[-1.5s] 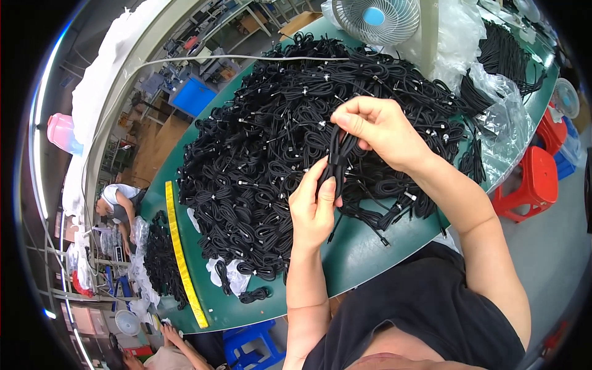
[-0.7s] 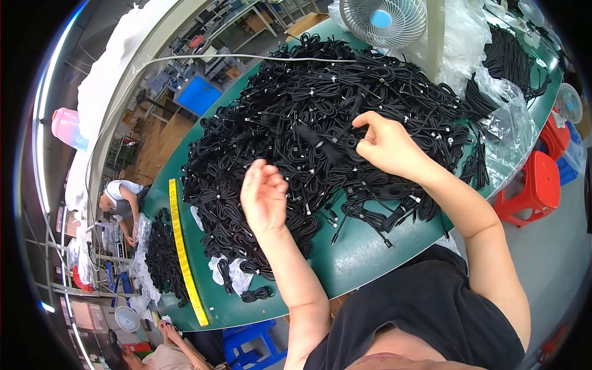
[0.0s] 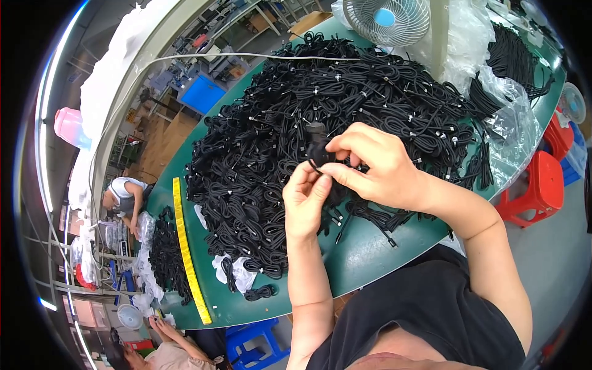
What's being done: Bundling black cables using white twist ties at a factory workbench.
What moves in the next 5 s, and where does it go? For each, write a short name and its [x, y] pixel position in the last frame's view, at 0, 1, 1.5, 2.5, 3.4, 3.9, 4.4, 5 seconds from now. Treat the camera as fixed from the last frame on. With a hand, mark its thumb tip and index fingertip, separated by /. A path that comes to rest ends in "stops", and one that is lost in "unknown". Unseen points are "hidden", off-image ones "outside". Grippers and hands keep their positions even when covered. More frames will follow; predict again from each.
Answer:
coiled black cable: [318, 155] [330, 168] [327, 165] [310, 159] [316, 163] [314, 162] [331, 165] [349, 161]
left hand: [326, 176]/[323, 158] [329, 173]/[328, 160] [330, 169]/[325, 154] [309, 168]/[307, 154] [317, 170]/[320, 154] [310, 167]/[319, 147] [315, 166]/[330, 151] [327, 166]/[344, 153]
right hand: [334, 165]/[336, 151] [342, 172]/[344, 168] [337, 169]/[339, 165] [344, 183]/[351, 180] [343, 178]/[350, 175] [342, 179]/[347, 176] [348, 144]/[342, 116] [338, 116]/[330, 109]

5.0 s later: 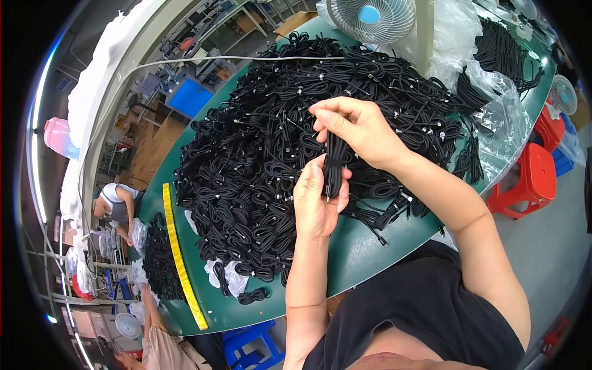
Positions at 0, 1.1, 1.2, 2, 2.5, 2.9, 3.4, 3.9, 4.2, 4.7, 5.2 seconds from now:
coiled black cable: [334, 161] [354, 170] [357, 176] hidden hidden hidden hidden hidden hidden hidden hidden
coiled black cable: hidden hidden hidden [291, 170] [277, 186] [283, 187] [292, 190] [311, 201] [302, 185] [297, 207] [293, 205]
left hand: [312, 167]/[329, 153] [333, 174]/[363, 163] [339, 173]/[362, 173] [259, 191]/[267, 184] [273, 189]/[277, 175] [279, 185]/[286, 174] [284, 190]/[300, 175] [272, 202]/[311, 195] [264, 198]/[292, 182] [302, 213]/[299, 191] [294, 212]/[294, 195]
right hand: [320, 116]/[313, 109] [333, 105]/[318, 124] [335, 114]/[322, 124] [305, 181]/[309, 164] [318, 191]/[313, 174] [317, 190]/[317, 183] [318, 206]/[311, 171] [326, 189]/[314, 176] [328, 193]/[320, 177] [337, 214]/[340, 209] [332, 211]/[338, 202]

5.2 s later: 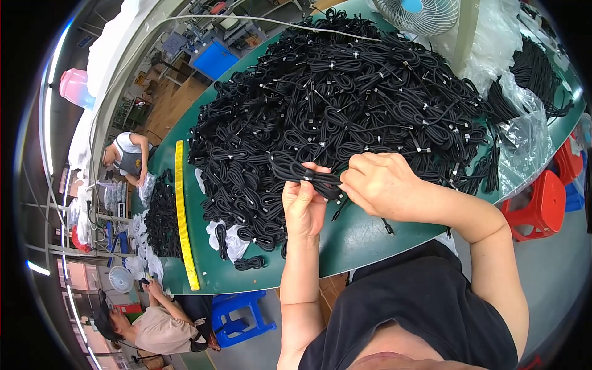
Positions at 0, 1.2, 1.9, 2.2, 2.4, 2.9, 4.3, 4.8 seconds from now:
coiled black cable: [308, 177] [338, 168] [352, 170] [333, 167] [330, 166] [340, 169] [370, 171] [307, 151]
left hand: [308, 184]/[311, 166] [325, 182]/[325, 166] [343, 179]/[350, 168] [335, 179]/[325, 165] [328, 181]/[323, 169] [333, 187]/[328, 167] [374, 185]/[375, 173] [302, 174]/[307, 168]
right hand: [346, 189]/[354, 181] [351, 149]/[338, 137] [344, 117]/[327, 113] [342, 131]/[335, 116] [349, 163]/[339, 137] [363, 143]/[352, 123] [385, 96]/[365, 115] [362, 118]/[352, 113]

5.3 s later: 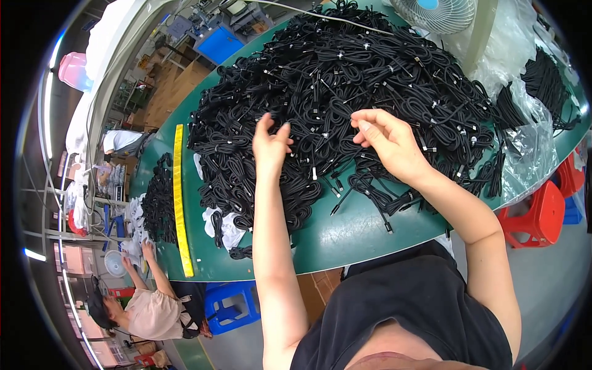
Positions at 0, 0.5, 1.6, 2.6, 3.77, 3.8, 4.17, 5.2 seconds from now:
coiled black cable: hidden [310, 136] [334, 133] [366, 130] [334, 137] [338, 138] [331, 134] [356, 159]
left hand: [286, 124]/[270, 115] [291, 164]/[277, 160] [334, 142]/[337, 123] [366, 165]/[341, 121] [331, 141]/[340, 123] [334, 142]/[341, 124] [328, 140]/[338, 120] [311, 145]/[353, 153]
right hand: [361, 126]/[353, 119] [335, 173]/[331, 151] [367, 148]/[364, 134] [393, 77]/[377, 100] [375, 152]/[374, 144] [375, 153]/[374, 146] [376, 150]/[377, 142] [366, 135]/[370, 134]

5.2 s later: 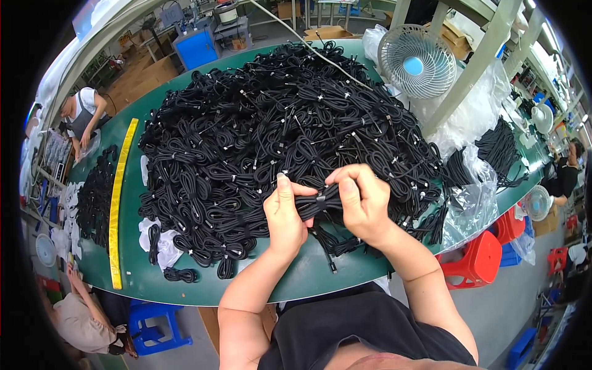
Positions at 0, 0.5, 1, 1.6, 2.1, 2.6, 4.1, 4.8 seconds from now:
coiled black cable: [320, 200] [348, 206] hidden hidden hidden hidden hidden hidden
coiled black cable: hidden hidden hidden [293, 170] [297, 173] [309, 178] [306, 180] [315, 182]
left hand: [278, 178]/[314, 193] [327, 193]/[352, 215] [172, 159]/[190, 145] [293, 172]/[304, 160] [298, 174]/[303, 162] [312, 181]/[319, 171] [290, 180]/[287, 164] [324, 191]/[312, 160]
right hand: [337, 179]/[339, 178] [362, 175]/[363, 177] [322, 162]/[330, 154] [316, 184]/[317, 171] [327, 189]/[329, 184] [322, 191]/[324, 186] [330, 195]/[336, 170] [337, 196]/[332, 187]

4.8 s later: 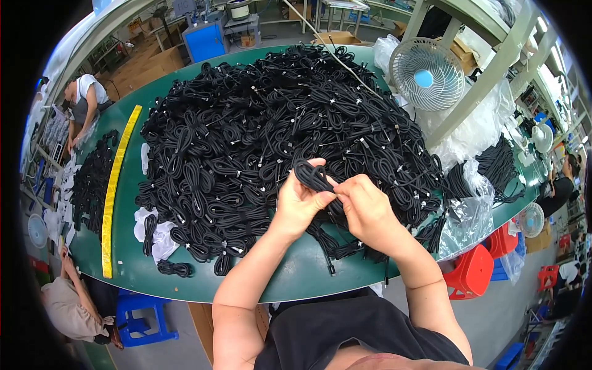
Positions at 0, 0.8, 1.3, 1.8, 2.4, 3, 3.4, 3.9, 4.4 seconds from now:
coiled black cable: [323, 183] [317, 184] [319, 186] [321, 188] [303, 187] hidden hidden hidden hidden
coiled black cable: hidden hidden hidden hidden hidden hidden [336, 169] [310, 178] [317, 181]
left hand: [332, 193]/[321, 162] [318, 184]/[316, 161] [292, 168]/[303, 152] [284, 162]/[306, 168] [279, 156]/[289, 170] [198, 151]/[202, 138] [329, 195]/[325, 156] [298, 175]/[309, 154] [315, 180]/[318, 158]
right hand: [343, 199]/[341, 189] [335, 198]/[336, 182] [347, 194]/[337, 177] [348, 195]/[346, 179] [331, 195]/[327, 180] [365, 136]/[356, 118] [352, 169]/[370, 131] [349, 190]/[350, 182] [342, 200]/[347, 192]

